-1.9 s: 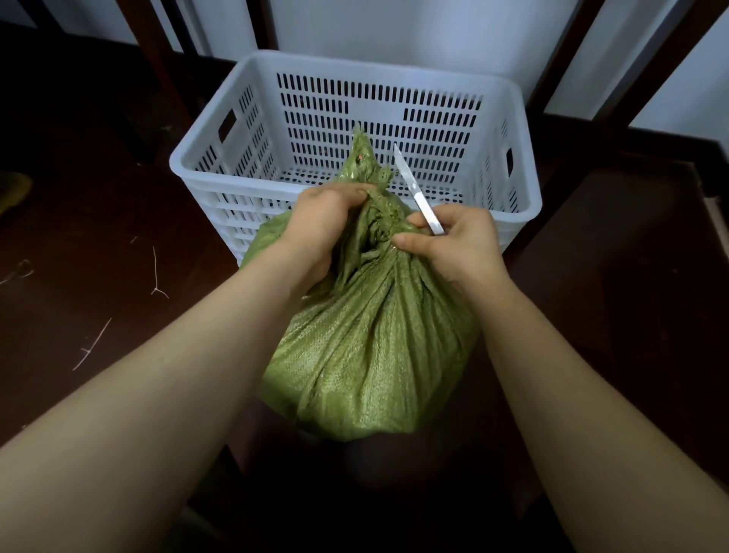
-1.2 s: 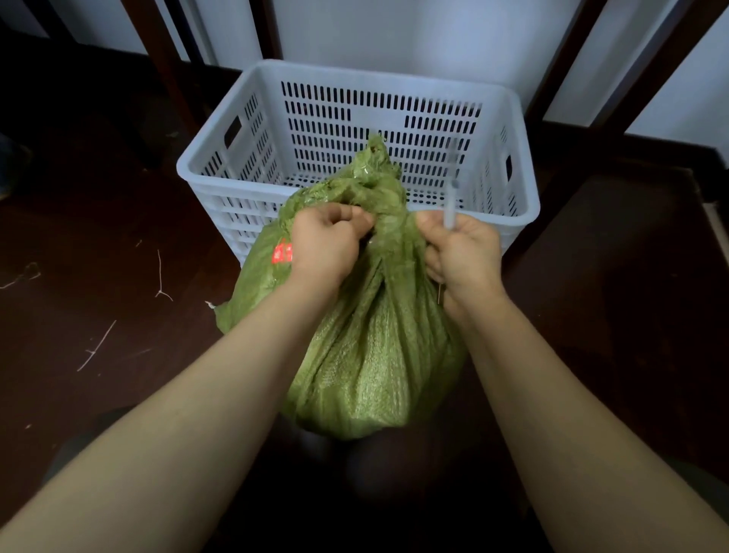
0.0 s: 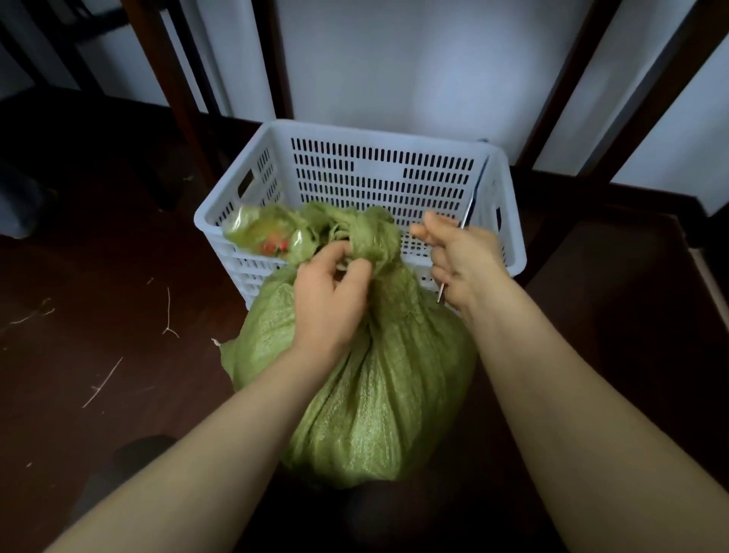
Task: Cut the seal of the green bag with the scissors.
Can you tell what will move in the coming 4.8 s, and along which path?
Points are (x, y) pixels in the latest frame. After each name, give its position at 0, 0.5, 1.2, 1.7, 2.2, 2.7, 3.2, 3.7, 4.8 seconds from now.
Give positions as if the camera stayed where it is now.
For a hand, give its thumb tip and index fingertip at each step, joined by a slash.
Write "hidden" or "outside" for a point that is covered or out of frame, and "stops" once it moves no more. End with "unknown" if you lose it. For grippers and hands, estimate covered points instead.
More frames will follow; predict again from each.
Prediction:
green woven sack: (367, 359) (358, 359) (368, 356) (358, 346) (357, 334) (373, 370) (386, 348) (389, 353) (362, 370)
small silver knife: (466, 219) (458, 247) (467, 244) (510, 254) (526, 202) (462, 272) (534, 275) (533, 248) (433, 281)
left hand: (366, 263)/(380, 260) (353, 235)/(349, 239) (376, 240)/(338, 181) (317, 231)/(290, 223) (313, 172)/(300, 176) (382, 227)/(408, 213) (374, 275)/(363, 276) (402, 276)/(389, 276) (348, 295)/(360, 287)
right hand: (421, 220)/(423, 227) (404, 259)/(419, 253) (419, 257)/(432, 258) (468, 261)/(474, 285) (472, 206)/(475, 210) (425, 279)/(430, 276) (487, 283)/(490, 282) (482, 245)/(495, 262) (382, 301)/(403, 294)

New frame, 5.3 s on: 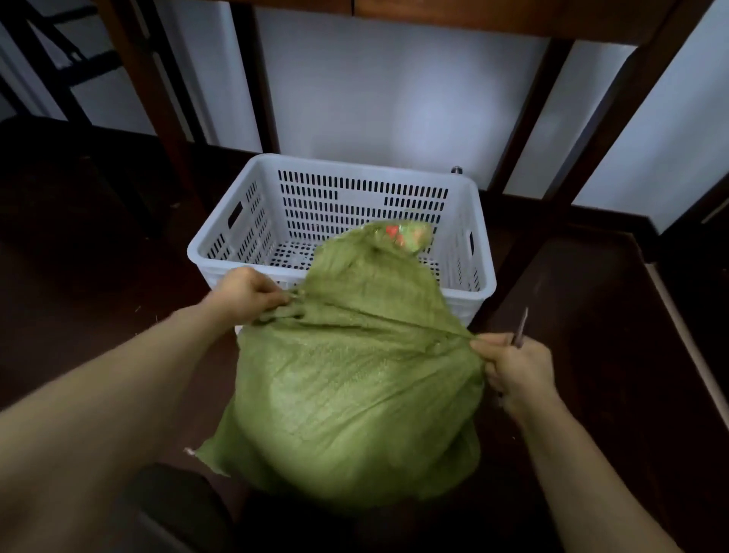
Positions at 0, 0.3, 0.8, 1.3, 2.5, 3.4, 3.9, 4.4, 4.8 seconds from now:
green woven sack: (355, 376) (360, 380) (353, 406) (369, 409) (377, 402) (361, 379) (380, 404) (385, 421) (396, 431)
small silver knife: (519, 331) (482, 293) (407, 276) (429, 287) (485, 300) (497, 230) (463, 279) (464, 306) (465, 324)
left hand: (297, 298)/(289, 304) (312, 282)/(308, 285) (346, 310)/(352, 308) (337, 296)/(334, 300) (326, 306)/(327, 298) (319, 229)/(314, 169) (344, 264)/(325, 272) (334, 298)/(301, 259) (308, 278)/(312, 296)
right hand: (459, 348)/(462, 343) (466, 319)/(465, 329) (387, 291)/(395, 303) (410, 313)/(419, 318) (481, 280)/(469, 290) (434, 259)/(433, 246) (432, 313)/(448, 304) (440, 331)/(447, 331) (451, 346)/(454, 344)

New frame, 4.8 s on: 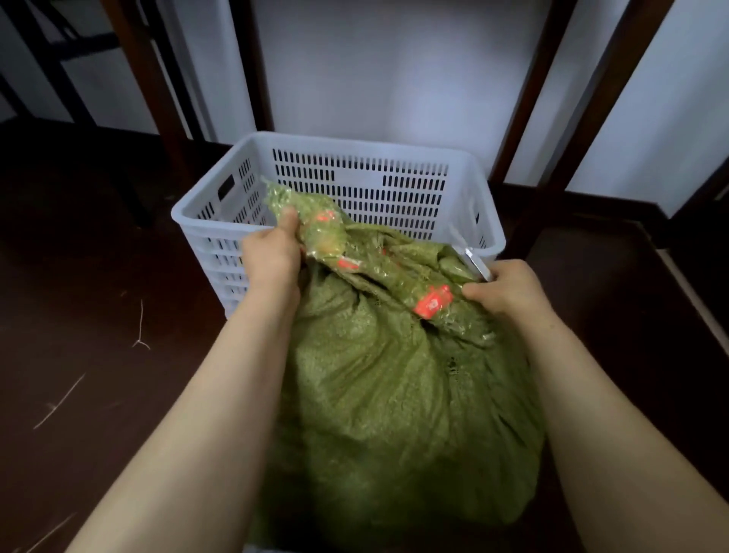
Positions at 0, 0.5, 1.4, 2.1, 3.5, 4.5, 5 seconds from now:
green woven sack: (399, 382) (381, 374) (385, 348) (373, 348) (380, 358) stops
small silver knife: (475, 262) (404, 203) (398, 212) (366, 211) (432, 190) (449, 178) (449, 186)
left hand: (296, 203)/(300, 221) (348, 214)/(353, 223) (356, 180)/(363, 205) (343, 179)/(348, 189) (368, 186)/(371, 192) (356, 197)/(368, 216) (383, 194)/(379, 210)
right hand: (460, 291)/(463, 286) (372, 246)/(389, 230) (388, 222)/(388, 232) (382, 230)/(381, 249) (377, 199)/(392, 209) (417, 175)/(413, 186) (416, 187)/(414, 196)

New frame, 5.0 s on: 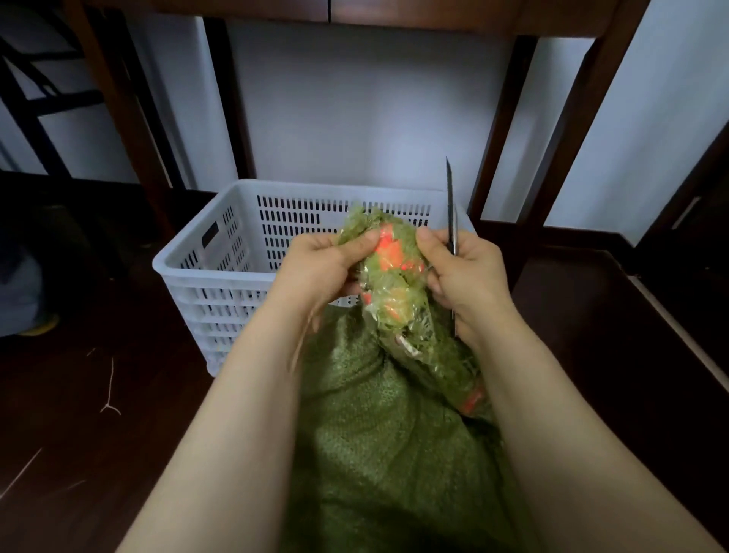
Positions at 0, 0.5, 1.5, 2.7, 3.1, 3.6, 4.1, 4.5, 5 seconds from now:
green woven sack: (393, 410) (407, 403) (391, 414) (386, 420) (406, 417) (389, 423) (379, 424) (390, 427) (393, 422)
small silver knife: (452, 228) (413, 222) (370, 288) (364, 297) (392, 283) (376, 271) (364, 291) (370, 312) (378, 303)
left hand: (387, 238)/(383, 255) (361, 233)/(360, 246) (332, 211)/(330, 238) (325, 227)/(320, 262) (327, 205)/(324, 244) (334, 213)/(329, 253) (333, 224)/(326, 264) (341, 227)/(334, 265) (326, 208)/(326, 246)
right hand: (419, 230)/(418, 239) (418, 231)/(415, 254) (388, 304)/(398, 323) (376, 313)/(384, 324) (403, 285)/(412, 314) (393, 283)/(399, 303) (387, 303)/(385, 294) (374, 327)/(380, 330) (385, 313)/(397, 338)

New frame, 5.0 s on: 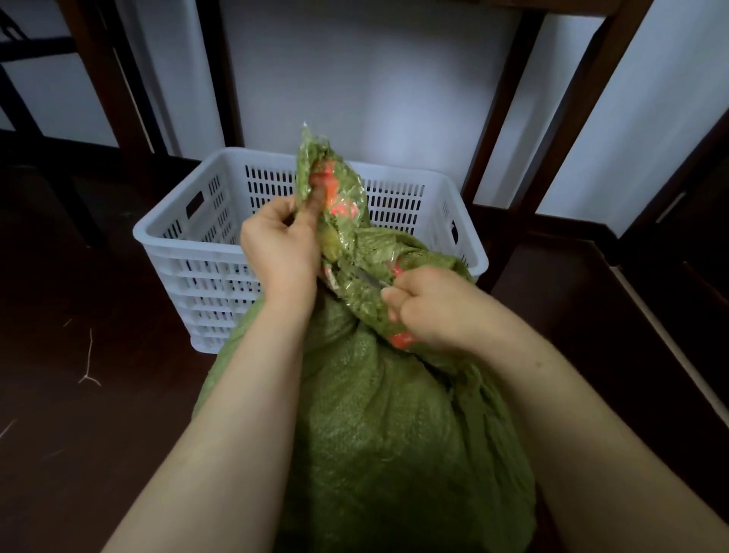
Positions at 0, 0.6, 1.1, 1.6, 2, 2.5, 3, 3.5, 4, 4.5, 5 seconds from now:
green woven sack: (382, 399) (375, 396) (382, 401) (394, 398) (385, 390) (378, 400) (376, 391) (380, 397) (383, 389) (399, 380) (380, 386)
small silver knife: (371, 280) (371, 242) (379, 296) (449, 223) (432, 208) (423, 240) (437, 210) (439, 223) (443, 238) (406, 242) (383, 251)
left hand: (321, 179)/(320, 219) (330, 188)/(328, 236) (320, 184)/(315, 225) (351, 207)/(363, 220) (406, 220)/(376, 235) (370, 265)/(369, 255) (396, 269)/(384, 257) (347, 269)/(366, 271) (365, 274)/(370, 249) (365, 259)/(337, 238) (360, 256)/(333, 234)
right hand: (378, 291)/(389, 316) (381, 255)/(395, 285) (381, 306)/(399, 327) (401, 227)/(417, 252) (402, 223)/(409, 239) (396, 245)/(395, 259) (388, 228)/(409, 227) (403, 237)/(406, 239) (392, 276)/(410, 242) (419, 265)/(416, 279) (389, 266)/(389, 290)

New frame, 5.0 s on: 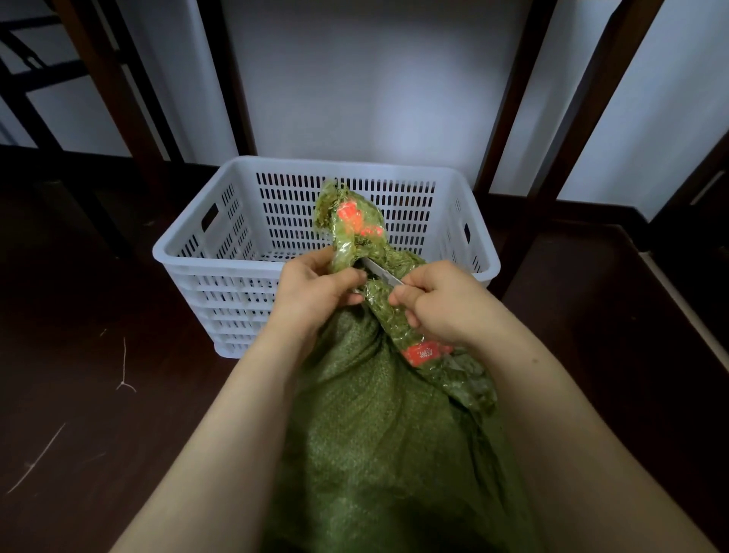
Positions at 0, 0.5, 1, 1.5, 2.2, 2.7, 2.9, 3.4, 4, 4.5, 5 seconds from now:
green woven sack: (387, 405) (375, 408) (376, 414) (390, 413) (395, 412) (405, 414) (396, 419) (388, 425) (402, 403) (399, 406) (380, 413)
small silver knife: (384, 275) (377, 274) (381, 257) (437, 253) (448, 251) (447, 219) (423, 235) (432, 258) (457, 214) (393, 283) (382, 284)
left hand: (363, 278)/(337, 253) (353, 265)/(357, 287) (353, 283)/(352, 292) (386, 268)/(379, 250) (344, 259)/(351, 251) (392, 272)/(359, 210) (375, 266)/(364, 212) (336, 311)/(347, 278) (348, 275)/(341, 252) (348, 264)/(343, 258) (367, 266)/(360, 282)
right hand: (390, 289)/(391, 313) (381, 294)/(374, 298) (387, 264)/(387, 279) (382, 271)/(399, 271) (420, 277)/(427, 271) (418, 257)/(426, 263) (387, 285)/(415, 256) (416, 308)/(435, 288) (447, 209)/(427, 242) (402, 288)/(406, 327) (394, 265)/(386, 299)

